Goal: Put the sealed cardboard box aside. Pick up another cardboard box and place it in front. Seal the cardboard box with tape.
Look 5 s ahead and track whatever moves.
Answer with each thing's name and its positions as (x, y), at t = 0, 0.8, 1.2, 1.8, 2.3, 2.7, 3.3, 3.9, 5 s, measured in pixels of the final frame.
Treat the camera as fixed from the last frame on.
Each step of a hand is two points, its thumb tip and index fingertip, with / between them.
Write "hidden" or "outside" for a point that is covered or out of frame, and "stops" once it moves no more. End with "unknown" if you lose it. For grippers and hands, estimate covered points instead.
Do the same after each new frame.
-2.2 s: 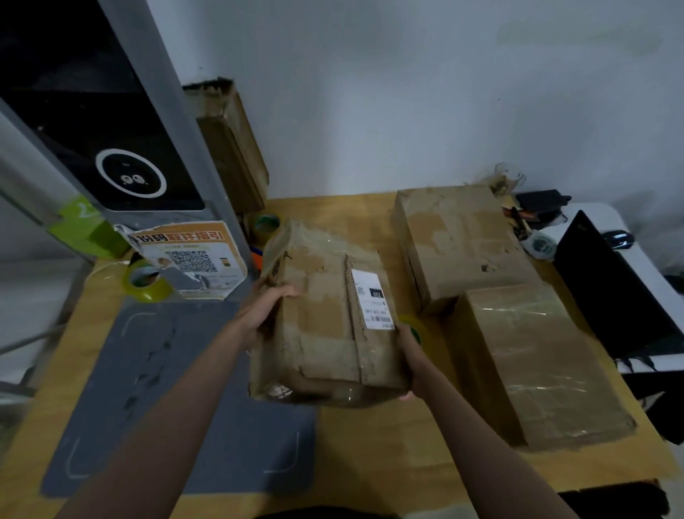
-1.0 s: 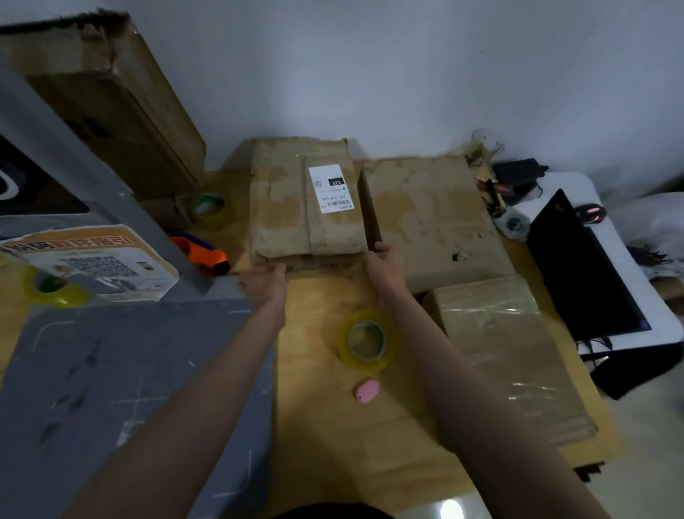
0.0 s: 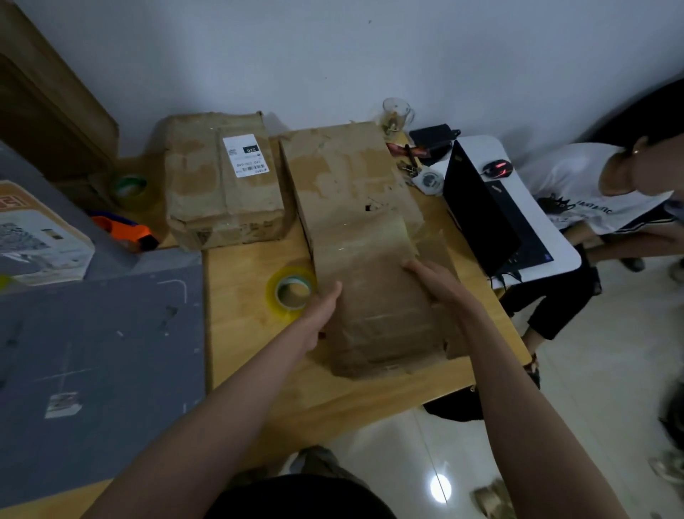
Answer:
open-flap cardboard box with glossy tape: (379, 297) (158, 304) (150, 327) (145, 319) (149, 312) (134, 325) (139, 317) stops
yellow packing tape roll: (292, 293) (292, 293) (292, 293) (291, 295) (282, 288) (274, 289) (256, 312) (243, 337) (232, 423)
left hand: (344, 271)/(330, 292) (96, 360)/(145, 382) (20, 372)/outside (159, 370)/(119, 322) (202, 336)/(132, 301) (224, 301)/(207, 272) (224, 303)/(225, 289) (201, 319)/(203, 323) (183, 323)/(181, 331)
right hand: (402, 259)/(406, 267) (123, 356)/(111, 266) (148, 379)/(91, 304) (271, 300)/(279, 297) (284, 298)/(283, 300) (282, 309)/(279, 292) (272, 342)/(267, 316) (256, 366)/(250, 342) (217, 384)/(221, 408)

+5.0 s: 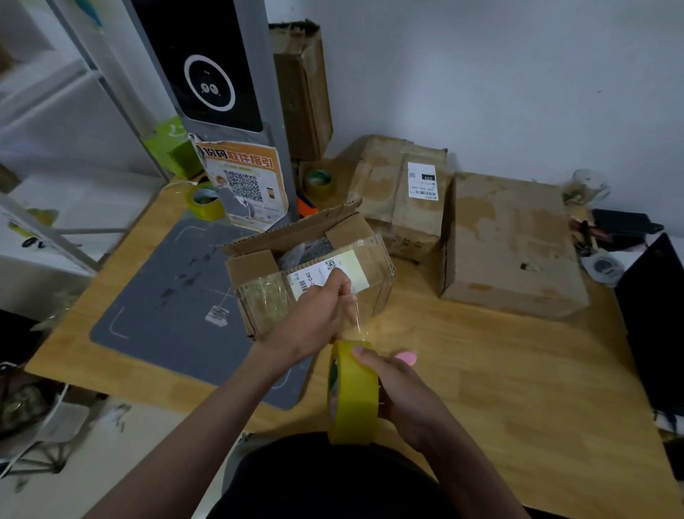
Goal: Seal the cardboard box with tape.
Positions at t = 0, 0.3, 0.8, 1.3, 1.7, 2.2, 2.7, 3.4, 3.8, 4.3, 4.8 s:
yellow packing tape roll: (354, 392) (353, 404) (354, 399) (355, 397) (355, 405) (355, 410) (356, 410) (355, 408) (354, 409) (350, 406) (358, 389)
small pink cutter: (405, 358) (405, 358) (395, 356) (424, 320) (387, 358) (374, 355) (381, 357) (403, 382) (450, 339) stops
left hand: (350, 290)/(345, 295) (356, 300)/(349, 310) (366, 298)/(355, 302) (371, 300)/(357, 306) (370, 304)/(359, 306) (372, 306)/(363, 309) (375, 306)/(364, 309) (379, 322)/(359, 309) (360, 353)/(359, 309) (342, 340)/(357, 315) (355, 326)/(355, 287)
right hand: (355, 353)/(344, 376) (374, 342)/(346, 389) (393, 362)/(398, 347) (422, 325)/(419, 305) (382, 363)/(370, 350) (368, 355)/(355, 347) (377, 358)/(362, 353) (406, 385)/(404, 380) (406, 369)/(410, 353) (350, 387)/(368, 346) (364, 372)/(373, 373)

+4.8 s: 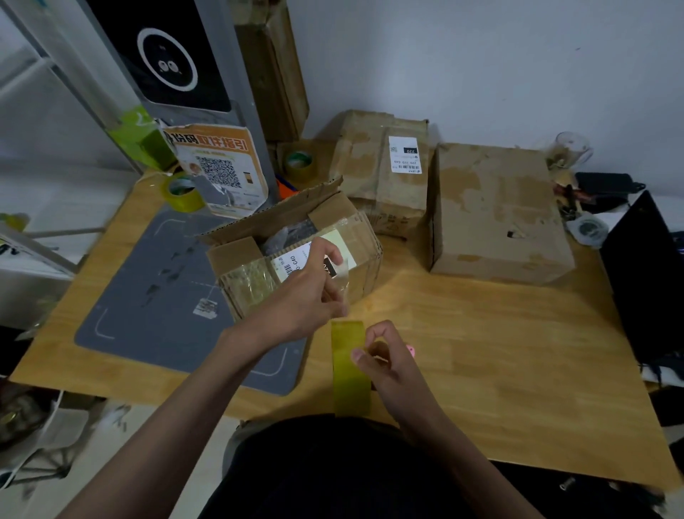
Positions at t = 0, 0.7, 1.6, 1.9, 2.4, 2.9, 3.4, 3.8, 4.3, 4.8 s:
yellow packing tape roll: (351, 368) (372, 355) (365, 354) stops
left hand: (343, 306)/(340, 266) (368, 307)/(354, 255) (291, 284)/(270, 264) (276, 278)/(258, 267) (267, 252)/(257, 226) (265, 272)/(253, 248) (269, 266)/(270, 260) (266, 257)/(270, 262) (246, 221)/(270, 255) (281, 287)/(275, 269)
right hand: (355, 351)/(364, 351) (374, 348)/(393, 338) (331, 257)/(332, 261) (283, 268)/(287, 258) (287, 250)/(285, 248) (287, 249)/(288, 240) (277, 277)/(275, 268) (274, 274)/(271, 266) (277, 272)/(270, 267) (280, 275)/(274, 267)

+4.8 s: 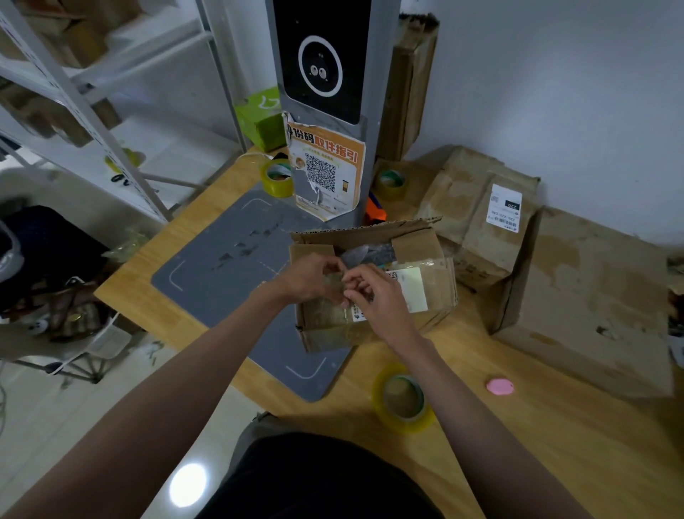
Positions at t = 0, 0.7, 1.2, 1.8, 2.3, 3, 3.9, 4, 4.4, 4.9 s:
open-flap cardboard box with glossy tape: (373, 284) (375, 285) (374, 285) (373, 285) (369, 286) (328, 287) (328, 280) (331, 281) (337, 276) (334, 281)
left hand: (347, 304)/(346, 285) (348, 302)/(346, 291) (352, 298)/(341, 289) (349, 278)/(339, 276) (350, 270)/(350, 250) (340, 352)/(381, 291) (364, 272)/(317, 240) (359, 287)/(315, 238) (363, 285)/(321, 224) (365, 302)/(341, 224)
right hand: (351, 292)/(349, 283) (343, 284)/(349, 283) (341, 283)/(362, 253) (336, 294)/(351, 272) (445, 263)/(449, 256) (394, 266)/(395, 247) (328, 343)/(352, 301) (329, 338)/(348, 294) (393, 369)/(406, 353) (417, 385)/(422, 366)

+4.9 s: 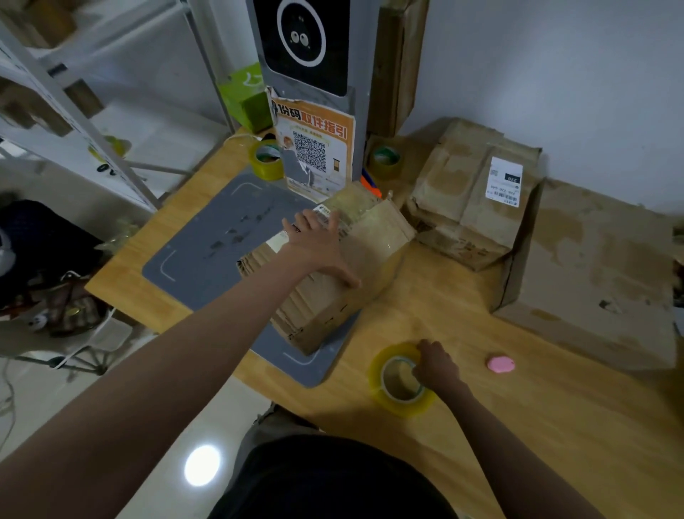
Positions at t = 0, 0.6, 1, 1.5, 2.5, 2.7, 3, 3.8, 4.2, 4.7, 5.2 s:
yellow packing tape roll: (402, 379) (396, 335) (395, 340) (415, 357) (434, 366) (425, 406) (408, 450) (396, 447) (397, 412) (400, 426) (389, 449)
small pink cutter: (500, 364) (500, 364) (500, 364) (500, 364) (500, 364) (500, 364) (500, 364) (501, 361) (489, 368) (462, 336) (429, 356)
left hand: (360, 285)/(332, 205) (352, 289)/(372, 215) (393, 275)/(403, 265) (399, 282)/(400, 285) (420, 257)/(417, 260) (417, 272)/(413, 278) (412, 283)/(406, 289) (387, 384)/(397, 325) (389, 366)/(390, 315) (402, 335)/(394, 313) (397, 340)/(387, 317)
right hand: (417, 366)/(421, 348) (410, 333)/(420, 317) (409, 333)/(414, 315) (416, 338)/(419, 313) (406, 300)/(403, 305) (400, 321)/(381, 338) (389, 344)/(362, 363) (485, 358)/(488, 355) (492, 376)/(492, 369) (458, 339)/(458, 332) (427, 356)/(415, 347)

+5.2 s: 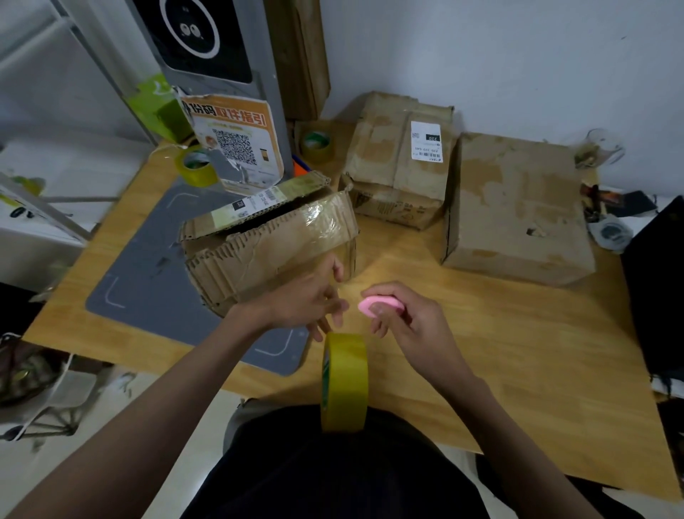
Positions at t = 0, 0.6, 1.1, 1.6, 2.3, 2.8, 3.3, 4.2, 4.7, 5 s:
yellow packing tape roll: (344, 382) (345, 381) (346, 381) (346, 381) (345, 382) (344, 381) (345, 378) (343, 361) (354, 332) (361, 318)
small pink cutter: (381, 306) (365, 320) (360, 324) (352, 326) (374, 327) (409, 345) (412, 344) (419, 339) (419, 339) hidden
left hand: (350, 300)/(337, 282) (350, 294)/(340, 281) (350, 295)/(343, 281) (346, 295)/(343, 282) (350, 296)/(344, 282) (348, 298)/(342, 282) (354, 337)/(340, 272) (354, 344)/(349, 261) (364, 315)/(367, 245) (383, 287)/(387, 230)
right hand: (377, 304)/(365, 299) (363, 323)/(348, 314) (358, 327)/(348, 321) (350, 330)/(340, 322) (372, 330)/(363, 324) (407, 351)/(407, 346) (361, 316)/(349, 326) (343, 337)/(348, 328) (359, 317)/(365, 304) (363, 300)/(373, 280)

